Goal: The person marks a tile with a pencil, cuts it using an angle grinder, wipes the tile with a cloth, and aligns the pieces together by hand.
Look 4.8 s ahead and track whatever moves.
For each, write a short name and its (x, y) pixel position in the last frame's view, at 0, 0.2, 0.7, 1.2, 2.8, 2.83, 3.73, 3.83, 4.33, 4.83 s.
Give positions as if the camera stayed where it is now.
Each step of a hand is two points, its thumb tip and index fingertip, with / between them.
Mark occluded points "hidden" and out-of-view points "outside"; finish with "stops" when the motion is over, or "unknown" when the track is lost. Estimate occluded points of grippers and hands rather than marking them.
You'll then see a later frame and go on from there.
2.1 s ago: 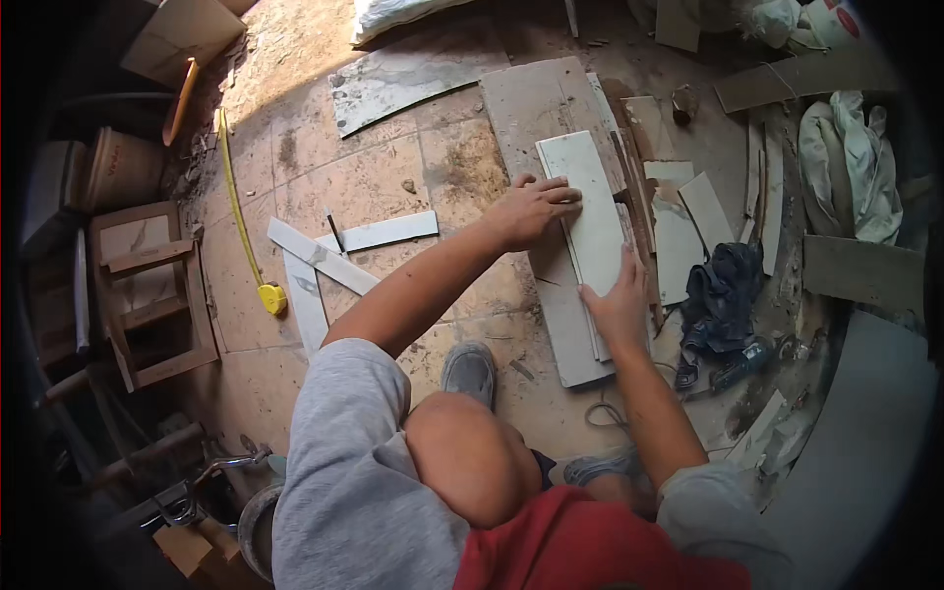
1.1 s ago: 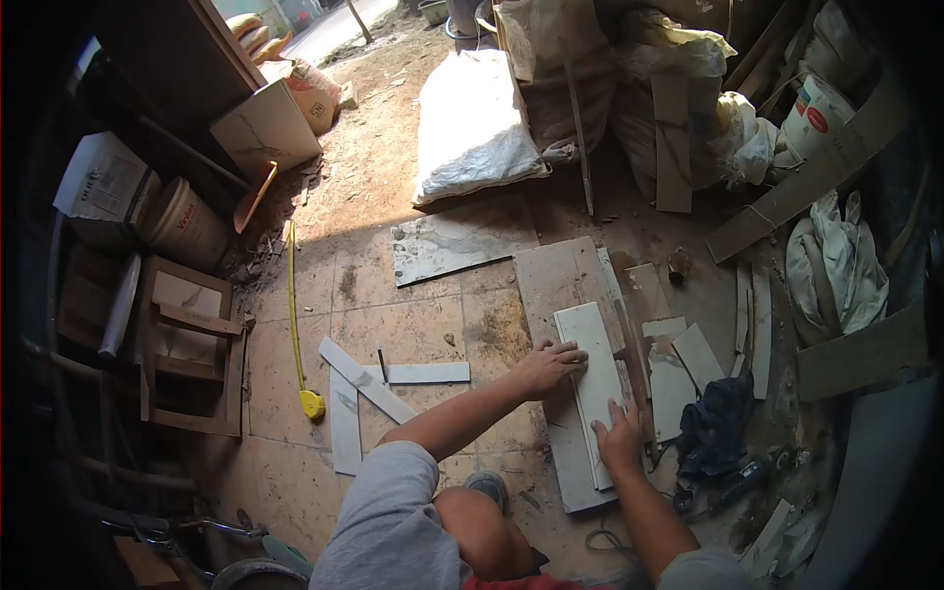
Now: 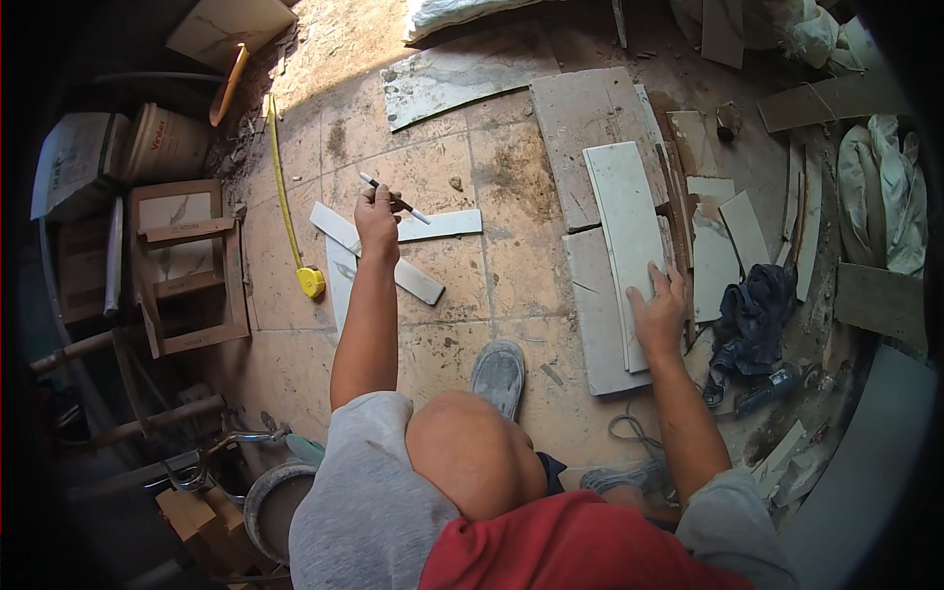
black marker pen with white ends: (394, 198) (478, 213) (481, 203) (585, 290) (608, 345) (608, 345) (610, 346) (610, 345) (610, 323) (606, 264)
left hand: (382, 185)/(388, 191) (462, 191)/(468, 197) (464, 187)/(472, 189) (582, 267)/(576, 253) (609, 338)/(602, 331) (609, 339)/(602, 330) (609, 342)/(604, 332) (609, 341)/(604, 332) (612, 317)/(607, 304) (608, 254)/(602, 243)
right hand: (634, 294)/(654, 265) (623, 282)/(639, 259) (577, 330)/(584, 337) (667, 287)/(673, 283) (644, 302)/(661, 296) stops

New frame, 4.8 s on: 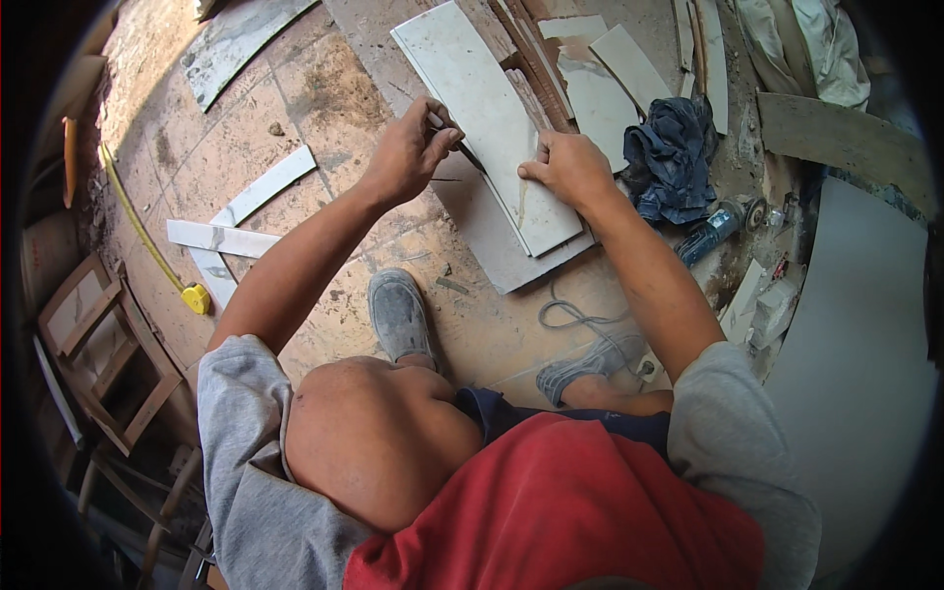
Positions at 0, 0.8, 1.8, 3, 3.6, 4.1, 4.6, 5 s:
black marker pen with white ends: (457, 145) (381, 30) outside (328, 192) (367, 167) (389, 166) (394, 172) (454, 153)
left hand: (456, 132)/(446, 124) (374, 15)/(368, 10) outside (319, 177)/(317, 180) (341, 148)/(344, 149) (363, 138)/(371, 138) (349, 151)/(352, 141) (410, 132)/(421, 129)
right hand: (526, 173)/(547, 162) (527, 174)/(551, 166) (527, 173)/(551, 164) (518, 207)/(565, 160) (502, 183)/(498, 159) (464, 200)/(469, 139) (454, 215)/(440, 158) (452, 209)/(472, 159)

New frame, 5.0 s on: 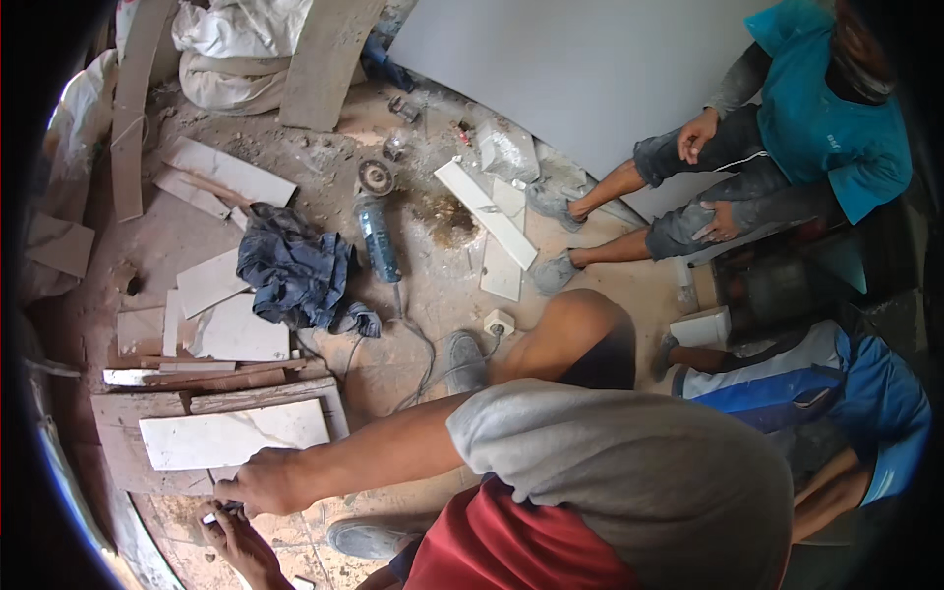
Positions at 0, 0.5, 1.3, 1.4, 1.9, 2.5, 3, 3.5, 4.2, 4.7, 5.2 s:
black marker pen with white ends: (223, 510) (325, 465) (392, 461) stops
left hand: (215, 511)/(216, 501) (307, 447)/(302, 445) outside unknown
right hand: (259, 519)/(232, 491) (470, 256)/(468, 238) (543, 390)/(532, 347) (540, 424)/(516, 364) (108, 524)/(121, 494) unknown

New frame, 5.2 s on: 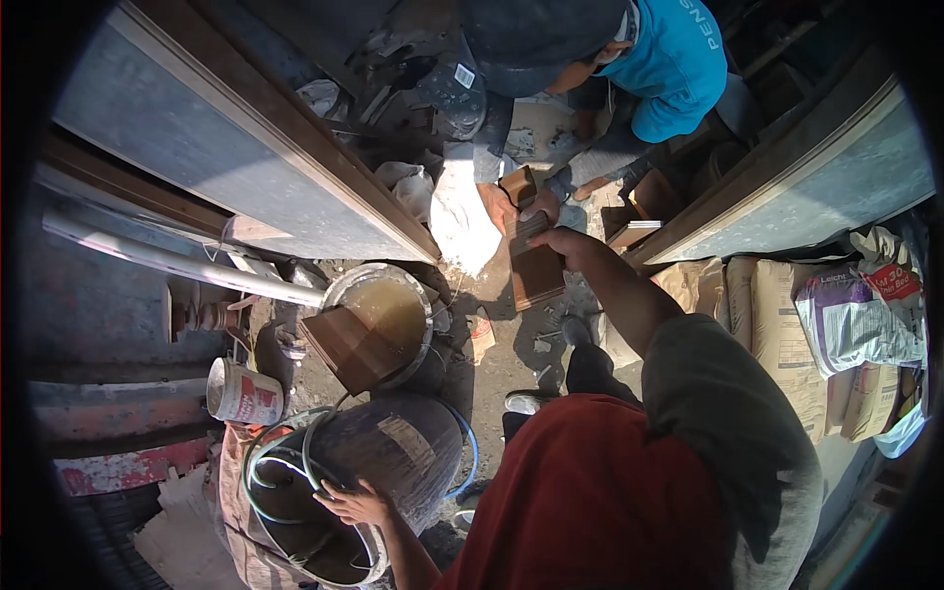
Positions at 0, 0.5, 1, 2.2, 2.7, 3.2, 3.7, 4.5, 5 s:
brown ribbed-back tile: (531, 243) (487, 172) (513, 41) hidden hidden hidden hidden hidden hidden
left hand: (360, 477)/(320, 485) (380, 470)/(339, 483) (501, 365)/(503, 367) (459, 109)/(463, 118) (482, 88)/(487, 98) outside (434, 4)/(438, 8) outside outside
right hand: (527, 242)/(527, 243) (478, 223)/(474, 236) (598, 249)/(606, 242) (623, 114)/(625, 128) (594, 60)/(603, 71) (546, 15)/(551, 24) outside outside outside

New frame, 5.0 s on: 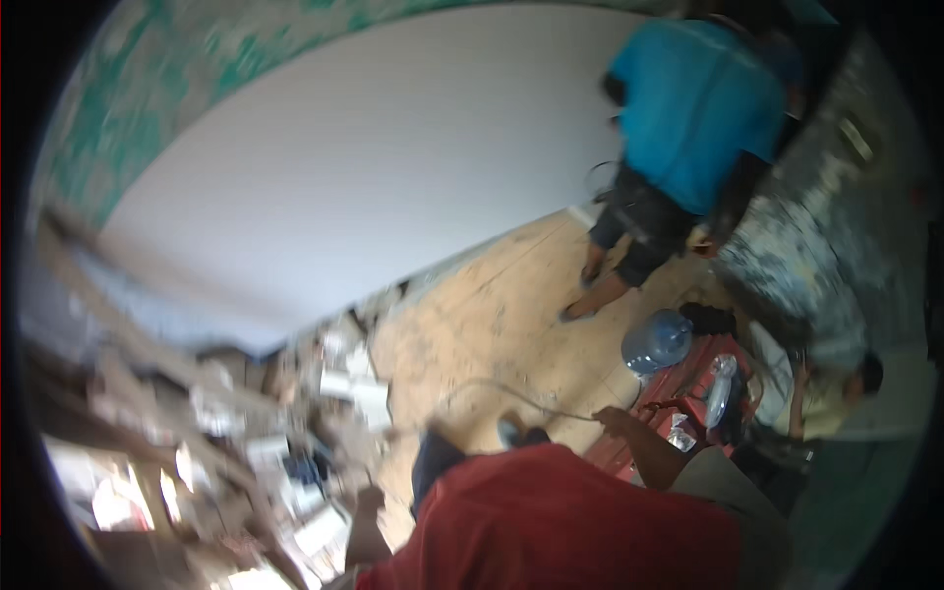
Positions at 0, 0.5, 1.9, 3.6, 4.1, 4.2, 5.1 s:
white marble tile with gold vein: (319, 528) (319, 528) (319, 528) (318, 522) (322, 554) (341, 557) (360, 565)
left hand: (380, 487)/(385, 492) (463, 536)/(464, 535) (378, 586)/outside (295, 540)/(294, 542) outside/(357, 583) outside/(371, 583) (389, 578)/(387, 573)
right hand: (591, 421)/(594, 420) (531, 389)/(536, 386) (350, 506)/(337, 495) (334, 503)/(322, 501) (287, 532)/(287, 532) (286, 534)/(288, 534) (347, 518)/(321, 511)

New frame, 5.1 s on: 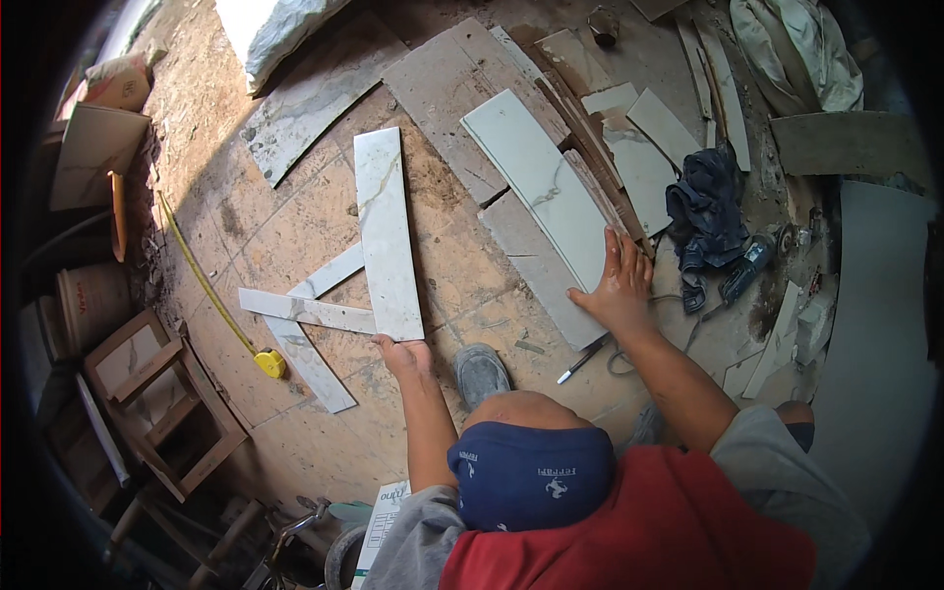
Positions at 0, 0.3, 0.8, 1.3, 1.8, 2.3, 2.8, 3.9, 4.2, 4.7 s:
white marble tile with gold vein: (388, 233) (390, 232) (400, 215) stops
white marble tile with grey vein: (543, 187) (544, 185) (582, 240) (544, 190) (547, 173) (561, 183) (584, 194) stops
blue angle grinder: (751, 264) (751, 264) (751, 264) (751, 264) (751, 264) (751, 264) (751, 264) (768, 301) (747, 286) (746, 286)
left hand: (373, 333)/(381, 313) (382, 336)/(382, 330) (560, 223)/(558, 205) (530, 197)/(535, 199) (527, 182)/(527, 193) (500, 179)/(481, 189) (582, 251)/(571, 240) (766, 353)/(744, 310) (743, 336)/(726, 296) (747, 338)/(728, 299)
right hand: (580, 291)/(614, 227) (581, 288)/(608, 228) (673, 228)/(624, 209) (608, 230)/(632, 162) (586, 288)/(625, 231) (579, 288)/(614, 239) (745, 373)/(754, 362) (756, 356)/(760, 315) (705, 465)/(698, 441) (608, 507)/(588, 503)

